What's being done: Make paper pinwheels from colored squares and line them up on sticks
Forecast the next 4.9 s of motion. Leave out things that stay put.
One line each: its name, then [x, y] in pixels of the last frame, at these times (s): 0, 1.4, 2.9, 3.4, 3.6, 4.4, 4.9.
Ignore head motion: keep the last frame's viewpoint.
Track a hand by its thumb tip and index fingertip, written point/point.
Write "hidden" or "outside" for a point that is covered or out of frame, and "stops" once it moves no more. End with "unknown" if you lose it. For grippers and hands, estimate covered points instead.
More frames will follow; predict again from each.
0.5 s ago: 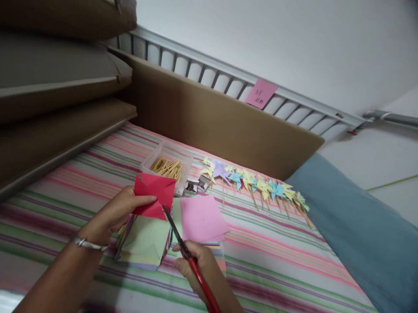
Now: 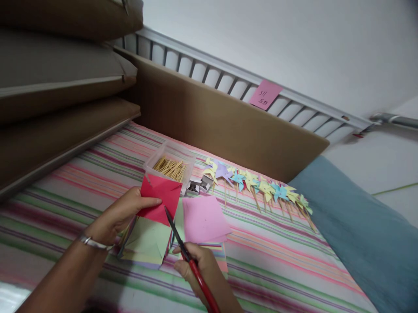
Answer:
red paper square pinwheel: [161, 199] [185, 231] [162, 198] [166, 201] [166, 202] [159, 197] [193, 248]
red-handled scissors: [191, 261] [224, 238] [196, 258] [197, 258] [196, 259] [215, 249] [219, 243]
left hand: [165, 201]/[166, 197] [182, 236]/[186, 233] [168, 197]/[167, 194] [171, 201]/[171, 197] [171, 200]/[170, 197] [164, 198]/[164, 195] [194, 246]/[194, 246]
right hand: [171, 266]/[171, 256] [204, 243]/[208, 221] [178, 260]/[177, 252] [178, 262]/[177, 253] [178, 262]/[177, 253] [207, 257]/[199, 241] [207, 245]/[207, 226]

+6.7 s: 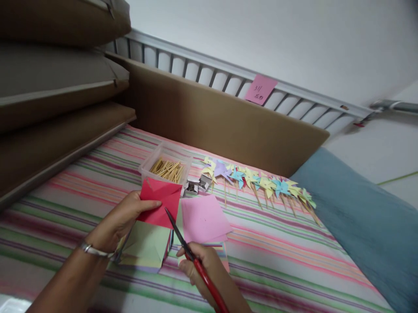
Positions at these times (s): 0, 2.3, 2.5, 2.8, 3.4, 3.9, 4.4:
red paper square pinwheel: [160, 203] [180, 195] [178, 194] [183, 195] [184, 202] [182, 202] [187, 205]
red-handled scissors: [195, 260] [234, 247] stops
left hand: [165, 202]/[167, 199] [177, 201]/[177, 194] [176, 199]/[175, 192] [183, 202]/[176, 200] [185, 204]/[183, 202] [186, 205]/[184, 202] [189, 208]/[186, 207]

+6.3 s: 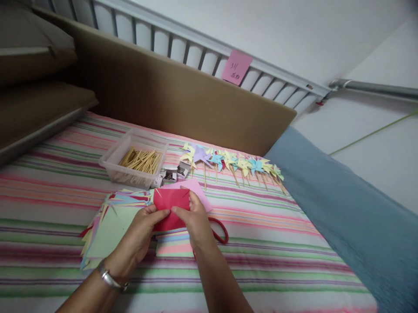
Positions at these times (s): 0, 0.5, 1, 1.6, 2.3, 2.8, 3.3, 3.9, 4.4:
red paper square pinwheel: [171, 209] [144, 197] [149, 199] [161, 206] [163, 207] [169, 222] [177, 217] [172, 210] [148, 198]
left hand: [174, 209]/[173, 210] [145, 197]/[142, 197] [151, 201]/[148, 201] [164, 209]/[165, 207] [166, 211]/[166, 208] [166, 227]/[163, 229] [173, 217]/[172, 212] [173, 208]/[174, 207] [149, 196]/[146, 195]
right hand: [173, 206]/[180, 186] [167, 210]/[157, 205] [164, 214]/[159, 213] [167, 210]/[165, 212] [168, 210]/[166, 213] [175, 220]/[175, 191] [179, 215]/[180, 188] [174, 206]/[182, 185] [173, 213]/[159, 206]

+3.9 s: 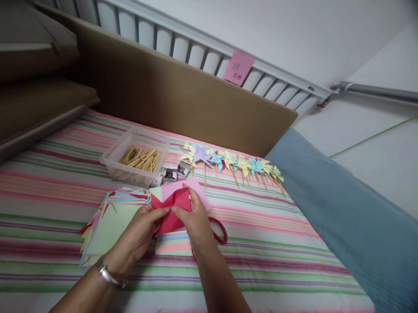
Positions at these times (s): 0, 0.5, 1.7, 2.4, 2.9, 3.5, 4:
red paper square pinwheel: [172, 209] [148, 197] [161, 208] [162, 209] [168, 224] [172, 212] [168, 211]
left hand: [173, 207]/[175, 206] [150, 194]/[146, 193] [167, 206]/[161, 211] [163, 209]/[164, 208] [171, 230]/[170, 229] [175, 212]/[177, 210] [172, 209]/[175, 205]
right hand: [174, 205]/[182, 184] [173, 212]/[159, 204] [166, 210]/[165, 211] [175, 207]/[178, 196] [175, 227]/[167, 200] [174, 210]/[179, 190] [170, 209]/[173, 193]

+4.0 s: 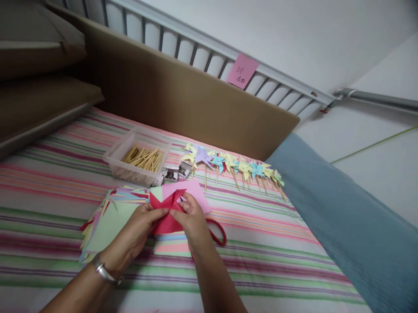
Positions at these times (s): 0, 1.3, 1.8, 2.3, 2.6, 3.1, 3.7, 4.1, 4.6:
red paper square pinwheel: [169, 210] [150, 200] [150, 200] [159, 207] [161, 208] [162, 209] [160, 205] [163, 205] [163, 209]
left hand: [173, 209]/[176, 205] [152, 196]/[151, 195] [154, 199]/[152, 196] [164, 208]/[164, 204] [164, 208]/[166, 205] [166, 209]/[168, 203] [162, 206]/[162, 204] [167, 206]/[167, 204] [166, 208]/[163, 210]
right hand: [170, 209]/[174, 193] [168, 215]/[159, 213] [164, 214]/[158, 212] [166, 211]/[163, 213] [168, 210]/[165, 213] [170, 212]/[167, 214] [175, 204]/[176, 198] [165, 209]/[166, 211] [166, 213]/[169, 216]

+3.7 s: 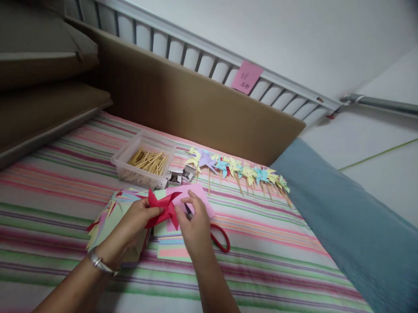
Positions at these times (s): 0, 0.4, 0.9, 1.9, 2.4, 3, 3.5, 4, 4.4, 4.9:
red paper square pinwheel: [165, 209] [168, 209] [167, 212] [100, 177] [97, 175] [99, 177] [112, 179] [136, 185] [143, 191] [153, 201]
small pin: hidden hidden hidden hidden hidden hidden hidden [180, 223] [176, 224] [174, 214]
left hand: [166, 209]/[167, 207] [172, 209]/[172, 207] [171, 212]/[168, 214] [103, 179]/[103, 178] [102, 182]/[98, 176] [102, 182]/[96, 178] [113, 184]/[109, 183] [137, 188]/[135, 184] [144, 193]/[142, 192] [157, 201]/[154, 204]
right hand: [179, 207]/[180, 202] [169, 212]/[170, 214] [170, 217]/[173, 219] [167, 179]/[170, 176] [169, 178]/[173, 176] [174, 176]/[177, 174] [178, 222]/[174, 225] [184, 226]/[179, 224] [180, 227]/[175, 228] [178, 216]/[174, 218]

